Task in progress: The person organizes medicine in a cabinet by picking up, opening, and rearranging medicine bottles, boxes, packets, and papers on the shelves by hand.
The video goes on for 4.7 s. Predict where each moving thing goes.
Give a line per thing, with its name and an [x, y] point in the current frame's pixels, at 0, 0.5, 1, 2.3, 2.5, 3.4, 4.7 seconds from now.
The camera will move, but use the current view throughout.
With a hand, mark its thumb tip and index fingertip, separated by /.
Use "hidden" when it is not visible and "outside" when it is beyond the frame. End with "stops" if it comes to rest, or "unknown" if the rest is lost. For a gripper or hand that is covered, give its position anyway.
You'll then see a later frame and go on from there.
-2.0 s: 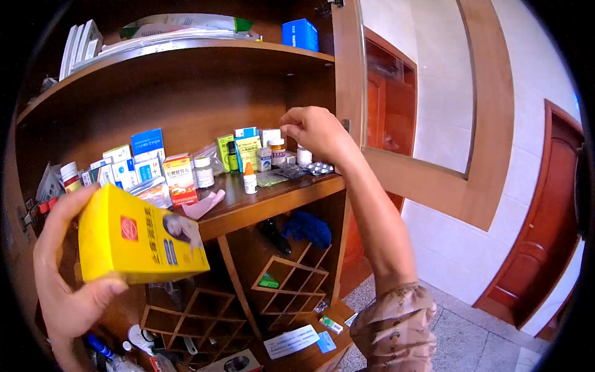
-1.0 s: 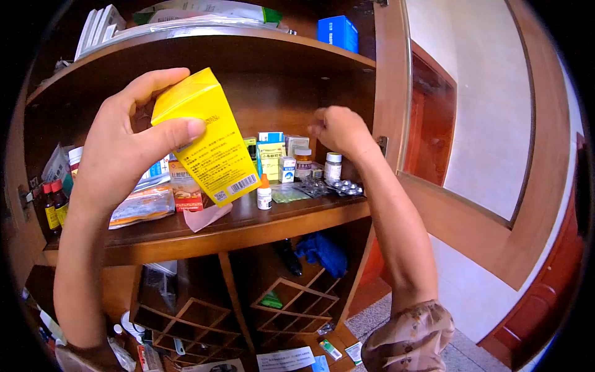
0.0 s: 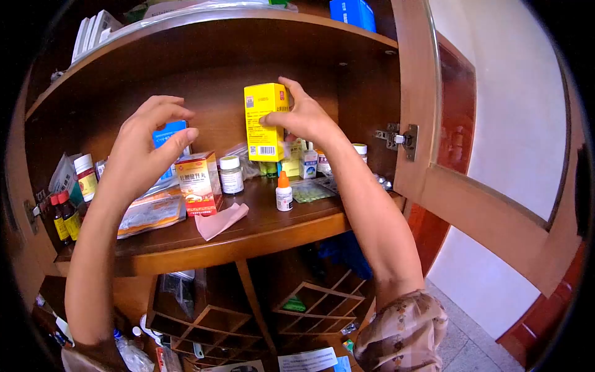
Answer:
yellow lotion box: [266, 122] [298, 101] [241, 79] [214, 94] [212, 94] [202, 88] [212, 97]
white pill bottle: [360, 153] [360, 153] [360, 153] [356, 160] [352, 142] [248, 173] [248, 173]
left hand: [187, 134]/[185, 118] [175, 144]/[174, 137] [254, 118]/[216, 58] [223, 117]/[192, 67] [223, 116]/[189, 67] [214, 107]/[174, 63] [221, 117]/[187, 63]
right hand: [265, 122]/[286, 83] [298, 99]/[327, 77] [233, 87]/[272, 47] [358, 151]/[357, 143] [363, 146]/[354, 128] [292, 115]/[305, 112] [340, 152]/[335, 147]

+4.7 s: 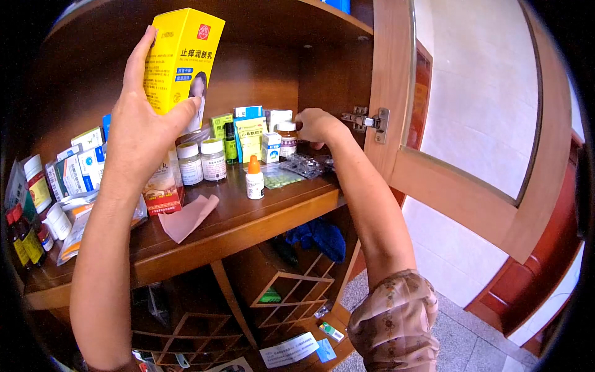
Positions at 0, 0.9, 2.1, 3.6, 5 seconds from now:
yellow lotion box: [182, 71] [184, 73] [183, 77] [304, 56] [303, 125]
flat white medicine box with green leaf print: hidden hidden [277, 97] [151, 55] [133, 66]
left hand: [191, 95]/[157, 31] [190, 100]/[159, 37] [198, 90]/[154, 51] [184, 71]/[169, 57] [187, 78]/[179, 54]
right hand: [304, 135]/[297, 129] [303, 114]/[296, 105] [306, 99]/[306, 98] [299, 61]/[347, 25] [313, 129]/[322, 127]

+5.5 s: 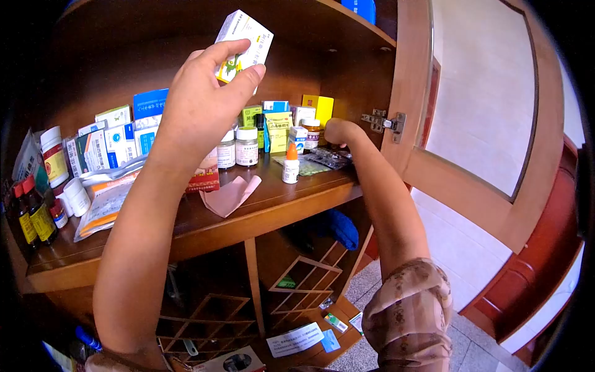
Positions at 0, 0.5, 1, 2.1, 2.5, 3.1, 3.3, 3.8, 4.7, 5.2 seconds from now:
flat white medicine box with green leaf print: [243, 48] [272, 82] [309, 68] hidden hidden hidden hidden hidden hidden hidden
left hand: [256, 70]/[244, 52] [258, 88]/[261, 61] [247, 88]/[244, 50] [287, 132]/[279, 105] outside outside outside outside unknown
right hand: [328, 136]/[331, 139] [312, 69]/[307, 57] [326, 74]/[323, 59] [365, 129]/[364, 106] [359, 292]/[357, 275] [304, 319]/[298, 308] [310, 315]/[306, 303] [295, 325]/[294, 311] [285, 325]/[281, 318] [259, 337]/[255, 331]

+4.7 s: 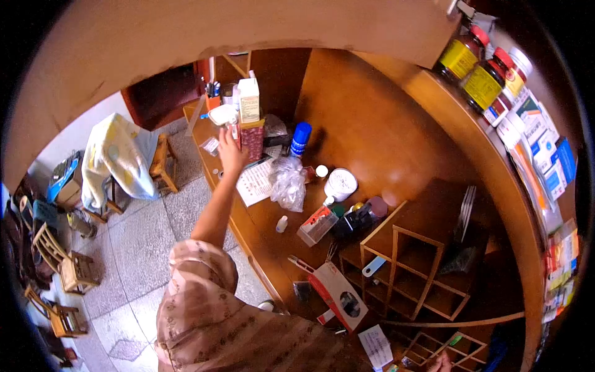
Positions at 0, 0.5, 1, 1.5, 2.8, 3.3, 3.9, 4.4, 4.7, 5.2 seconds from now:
white and red Yunnan Baiyao box: [234, 136] [235, 146] [233, 154] [349, 353] hidden hidden hidden hidden hidden hidden
left hand: [243, 145]/[229, 126] [240, 146]/[240, 123] [226, 165]/[231, 127] [311, 366]/[407, 335] unknown
right hand: [439, 362]/[443, 355] [429, 347]/[433, 341] [428, 345]/[431, 336] outside/[368, 324] unknown

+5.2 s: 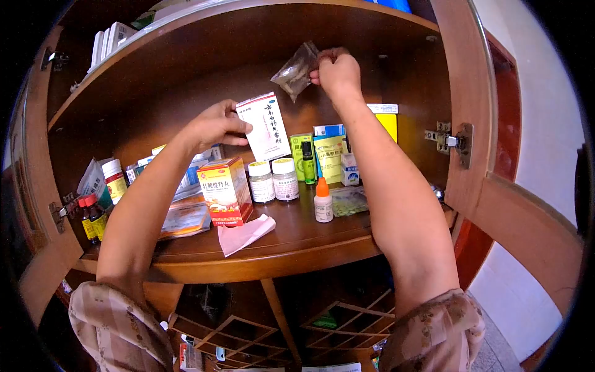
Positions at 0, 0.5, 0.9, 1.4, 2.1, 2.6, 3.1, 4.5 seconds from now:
white and red Yunnan Baiyao box: [265, 127] [267, 126] [265, 126] [266, 126] [277, 128] [279, 128] [273, 118] [266, 116]
small clear zip bag of herbs: [295, 73] [293, 75] [293, 76] [292, 79] [291, 79] [291, 79] [323, 109] [323, 158]
left hand: [251, 127]/[245, 115] [253, 126]/[246, 114] [252, 123]/[245, 116] [252, 125]/[242, 117] [267, 125]/[258, 108] [269, 119]/[262, 111] [263, 112]/[253, 103] [252, 112]/[240, 103]
right hand: [321, 57]/[315, 60] [318, 59]/[314, 61] [316, 58]/[312, 60] [316, 61]/[311, 62] [315, 60]/[314, 59] [312, 61]/[310, 61] [306, 73]/[311, 81] [290, 146]/[309, 130]

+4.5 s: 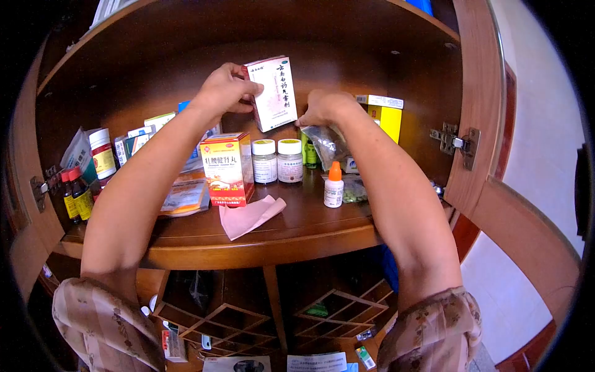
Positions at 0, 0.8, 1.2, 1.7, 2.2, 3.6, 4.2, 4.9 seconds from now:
white and red Yunnan Baiyao box: [271, 94] [281, 102] [287, 108] [292, 130] [293, 128] [293, 128] hidden hidden
small clear zip bag of herbs: [327, 143] [336, 143] [341, 141] [341, 135] [288, 79] [373, 80] hidden hidden
left hand: [262, 88]/[248, 77] [270, 95]/[258, 86] [277, 103]/[268, 91] [279, 117]/[269, 103] [291, 104]/[285, 68] [93, 344]/[66, 281] outside unknown
right hand: [296, 127]/[314, 113] [317, 125]/[314, 119] [323, 124]/[317, 119] [323, 121]/[322, 115] [309, 51]/[302, 57] [385, 81]/[387, 76] [356, 57]/[368, 58] unknown

